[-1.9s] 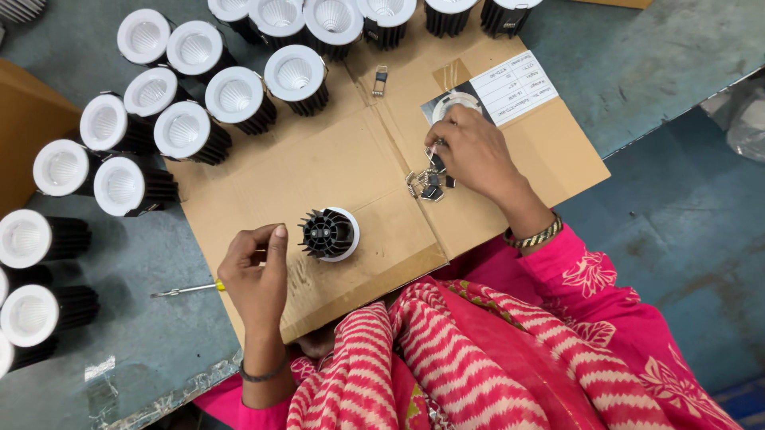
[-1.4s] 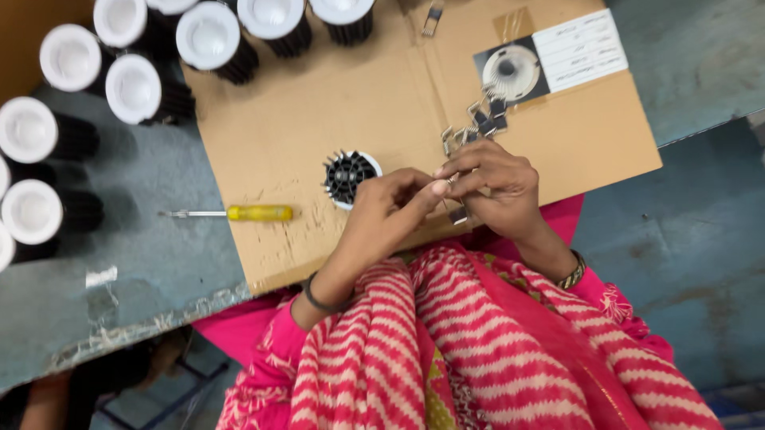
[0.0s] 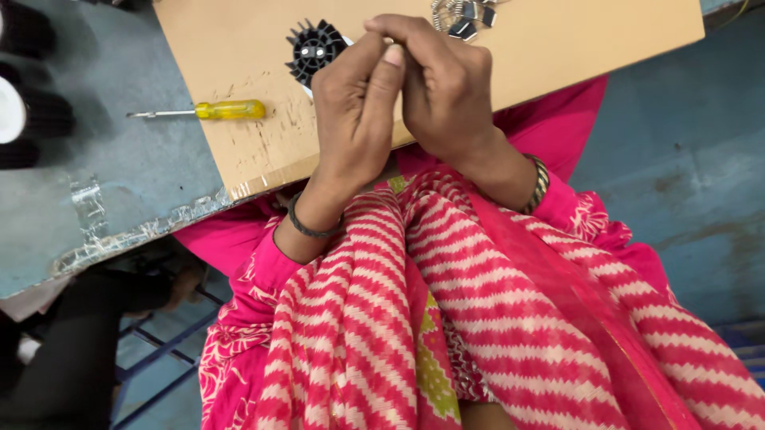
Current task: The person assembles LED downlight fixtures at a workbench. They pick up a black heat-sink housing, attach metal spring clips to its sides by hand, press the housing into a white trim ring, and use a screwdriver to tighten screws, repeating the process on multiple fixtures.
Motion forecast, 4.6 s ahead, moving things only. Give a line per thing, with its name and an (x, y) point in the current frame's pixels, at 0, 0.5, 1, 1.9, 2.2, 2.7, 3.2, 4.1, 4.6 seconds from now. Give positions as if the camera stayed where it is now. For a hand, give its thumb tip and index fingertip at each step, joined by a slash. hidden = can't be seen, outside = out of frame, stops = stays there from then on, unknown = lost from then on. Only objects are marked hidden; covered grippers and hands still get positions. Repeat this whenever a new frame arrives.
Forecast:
black heat-sink downlight housing with white trim ring: (317, 54) (317, 54) (317, 54) (363, 72) (373, 86) (386, 88) (394, 93) (411, 100) (407, 103)
metal spring clip with black tab: hidden (350, 57) (344, 75) (400, 107) (414, 149) (436, 161) (447, 160) (465, 149) (449, 143)
left hand: (393, 46)/(387, 72) (336, 21)/(334, 63) (333, 34)/(317, 80) (369, 134)/(364, 63) (382, 159)/(379, 101) (410, 154)/(402, 103) (440, 138)/(414, 116) (451, 136)/(434, 113) (437, 135)/(424, 118)
right hand: (401, 40)/(379, 18) (365, 60)/(361, 38) (348, 85)/(355, 55) (411, 105)/(404, 103) (428, 147)/(416, 144) (442, 159)/(435, 159) (455, 166)/(446, 179) (469, 157)/(466, 155) (456, 143)/(457, 135)

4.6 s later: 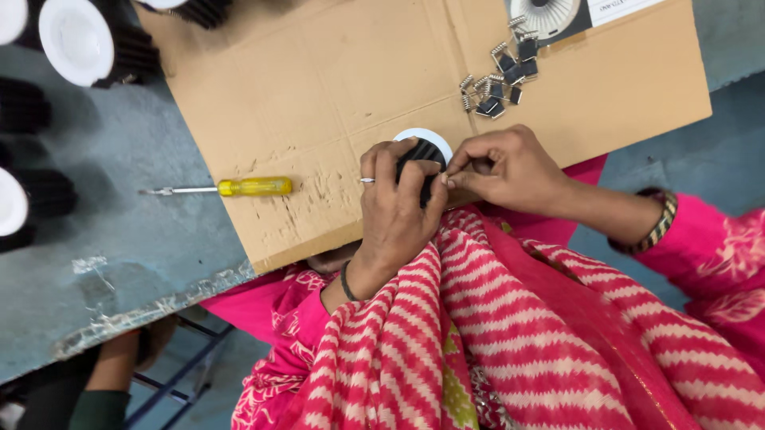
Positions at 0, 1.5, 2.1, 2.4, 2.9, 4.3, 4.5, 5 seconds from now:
black heat-sink downlight housing with white trim ring: (422, 162) (378, 140) stops
yellow-handled screwdriver: (229, 188) (229, 188) (232, 156) (318, 151) (353, 156) (316, 152) (320, 155) (303, 134)
metal spring clip with black tab: (448, 179) (406, 147) (393, 160) (384, 169) (381, 171) (382, 163) (383, 162) (369, 164)
left hand: (441, 178)/(430, 165) (298, 143)/(297, 116) (209, 145)/(217, 135) (244, 143)/(284, 128) (350, 177)/(318, 135) (269, 165)/(303, 140) (281, 173)/(310, 144) (247, 141)/(292, 123)
right hand: (455, 179)/(455, 171) (399, 148)/(408, 138) (385, 167)/(398, 156) (374, 182)/(391, 172) (371, 183)/(389, 173) (396, 158)/(402, 152) (392, 157)/(399, 153) (378, 183)/(388, 127)

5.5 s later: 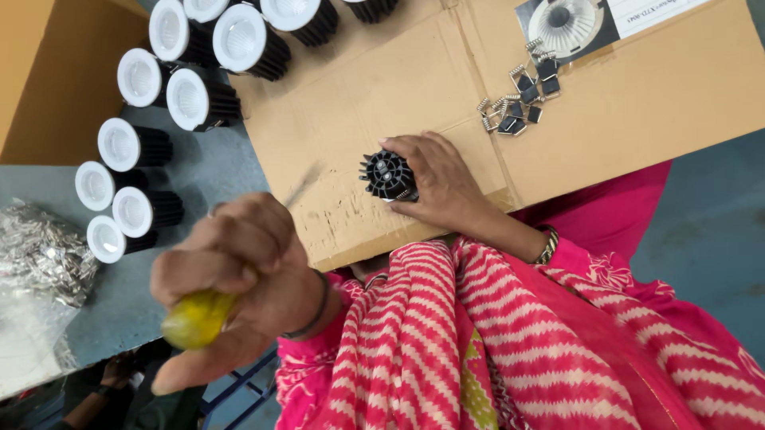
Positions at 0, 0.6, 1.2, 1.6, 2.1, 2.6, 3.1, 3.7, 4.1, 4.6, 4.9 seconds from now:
black heat-sink downlight housing with white trim ring: (391, 174) (392, 175) (391, 163) (396, 163) (367, 167) (367, 167) (367, 167) (367, 167) (367, 167) (391, 163) (427, 212)
yellow-handled screwdriver: (215, 296) (287, 207) stops
metal spring clip with black tab: hidden hidden (531, 61) (521, 70) (477, 117) (467, 129) (472, 150) (479, 172) (467, 187) (454, 204) (451, 220)
metal spring clip with black tab: hidden hidden hidden hidden (502, 118) (489, 128) (474, 141) (459, 155) stops
left hand: (215, 330)/(264, 263) (350, 180)/(340, 165) (397, 188)/(396, 139) (428, 180)/(424, 144) (462, 125)/(463, 116) (453, 129)/(455, 120) (469, 145)/(462, 150) (466, 163)/(469, 187) (470, 193)/(464, 213) (407, 175)/(385, 127) (412, 235)/(427, 185)
right hand: (389, 208)/(387, 138) (541, 57)/(545, 50) (512, 83)/(532, 51) (508, 75)/(515, 52) (474, 129)/(484, 99) (468, 139)/(467, 109) (476, 142)/(471, 132) (485, 164)/(479, 162) (481, 220)/(482, 200) (459, 214)/(459, 200) (457, 223)/(450, 219)

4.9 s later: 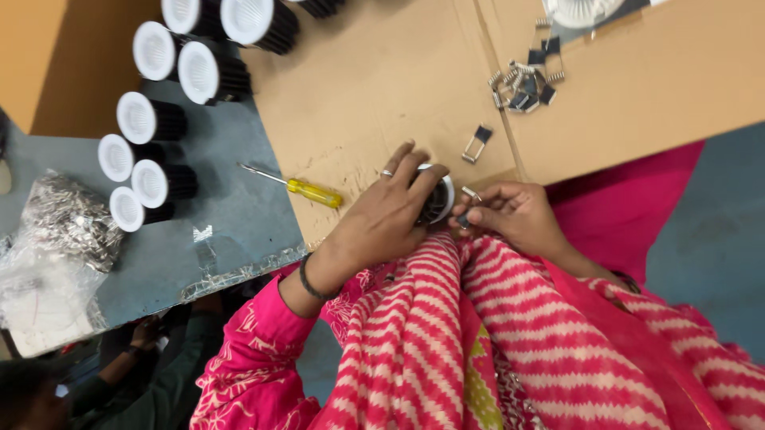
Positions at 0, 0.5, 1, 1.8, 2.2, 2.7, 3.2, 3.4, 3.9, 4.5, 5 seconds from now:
black heat-sink downlight housing with white trim ring: (434, 196) (452, 188) (445, 186) (438, 181) (442, 180) (452, 180) (458, 179) (458, 177) (458, 177) (449, 174) (450, 183)
metal spring clip with black tab: (467, 208) (475, 220) (483, 212) (513, 188) (521, 194) (519, 199) (506, 191) (495, 190) (489, 194) (476, 169) (493, 182)
left hand: (424, 222)/(442, 168) (437, 235)/(454, 189) (446, 236)/(445, 194) (495, 191)/(464, 188) (496, 189)/(471, 185) (494, 194)/(473, 190) (486, 193)/(475, 185) (482, 192)/(471, 181) (480, 194)/(466, 181) (426, 163)/(435, 124) (477, 238)/(412, 141)
right hand: (473, 211)/(466, 206) (482, 221)/(471, 220) (489, 215)/(480, 211) (520, 200)/(516, 201) (517, 201)/(517, 199) (518, 204)/(514, 199) (519, 196)/(517, 186) (506, 190)/(510, 179) (493, 195)/(502, 185) (490, 174)/(495, 162) (497, 179)/(503, 182)

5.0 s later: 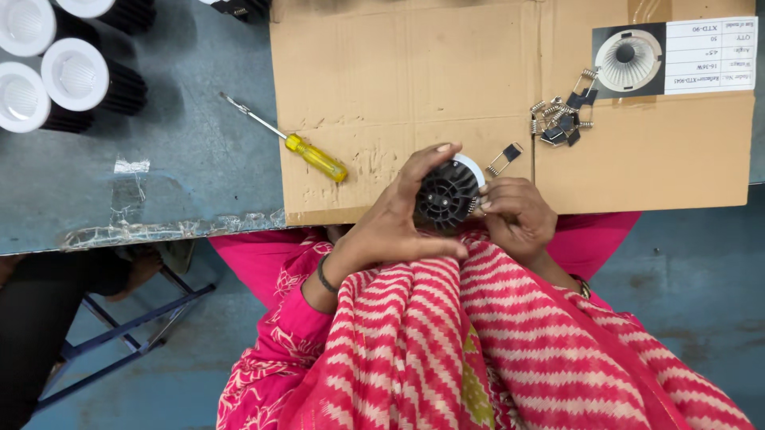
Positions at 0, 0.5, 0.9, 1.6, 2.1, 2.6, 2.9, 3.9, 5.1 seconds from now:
black heat-sink downlight housing with white trim ring: (448, 195) (431, 183) (417, 161) stops
yellow-handled screwdriver: (296, 145) (296, 145) (296, 145) (296, 145) (296, 145) (296, 145) (296, 145) (293, 118) (373, 181)
metal spring clip with black tab: (477, 204) (457, 203) (451, 192) (440, 174) (441, 175) (441, 174) (441, 173) (423, 176) (414, 169)
left hand: (464, 251)/(441, 146) (449, 220)/(441, 142) (477, 300)/(516, 273) outside outside outside outside (300, 126)/(309, 104) (309, 175)/(375, 188)
right hand: (479, 203)/(488, 207) (458, 200)/(468, 197) (439, 195)/(449, 174) (439, 178)/(451, 173) (439, 179)/(451, 173) (438, 179)/(452, 175) (439, 180)/(452, 175) (425, 184)/(436, 174) (410, 180)/(424, 171)

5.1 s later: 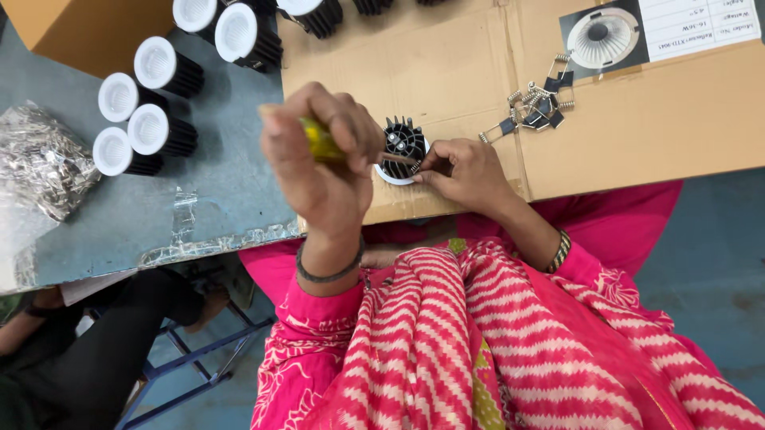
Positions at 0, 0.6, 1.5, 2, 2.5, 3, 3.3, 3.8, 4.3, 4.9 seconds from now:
black heat-sink downlight housing with white trim ring: (402, 152) (402, 152) (402, 152) (402, 152) (402, 152) (402, 152) (402, 152) (422, 151) (425, 155) (430, 143)
yellow-handled screwdriver: (329, 142) (399, 147) (378, 170) (365, 151) (362, 154) (358, 115) (352, 105) (327, 189) (323, 146) (323, 146)
metal spring clip with black tab: (417, 167) (418, 172) (429, 180) (435, 185) (423, 187) (422, 178) (425, 169) (442, 174) (458, 179) hidden
left hand: (260, 128)/(340, 156) (398, 101)/(405, 154) (394, 164)/(398, 193) (353, 115)/(373, 169) (348, 117)/(364, 168) (323, 62)/(353, 116) (304, 42)/(338, 102) (381, 157)/(352, 163) (437, 185)/(425, 123) (453, 160)/(437, 107)
right hand: (416, 179)/(429, 170) (414, 184)/(429, 175) (426, 188)/(435, 178) (444, 184)/(448, 180) (431, 188)/(438, 186) (428, 183)/(439, 179) (418, 195)/(456, 114) (415, 194)/(438, 112) (460, 187)/(465, 173) (466, 185)/(462, 165)

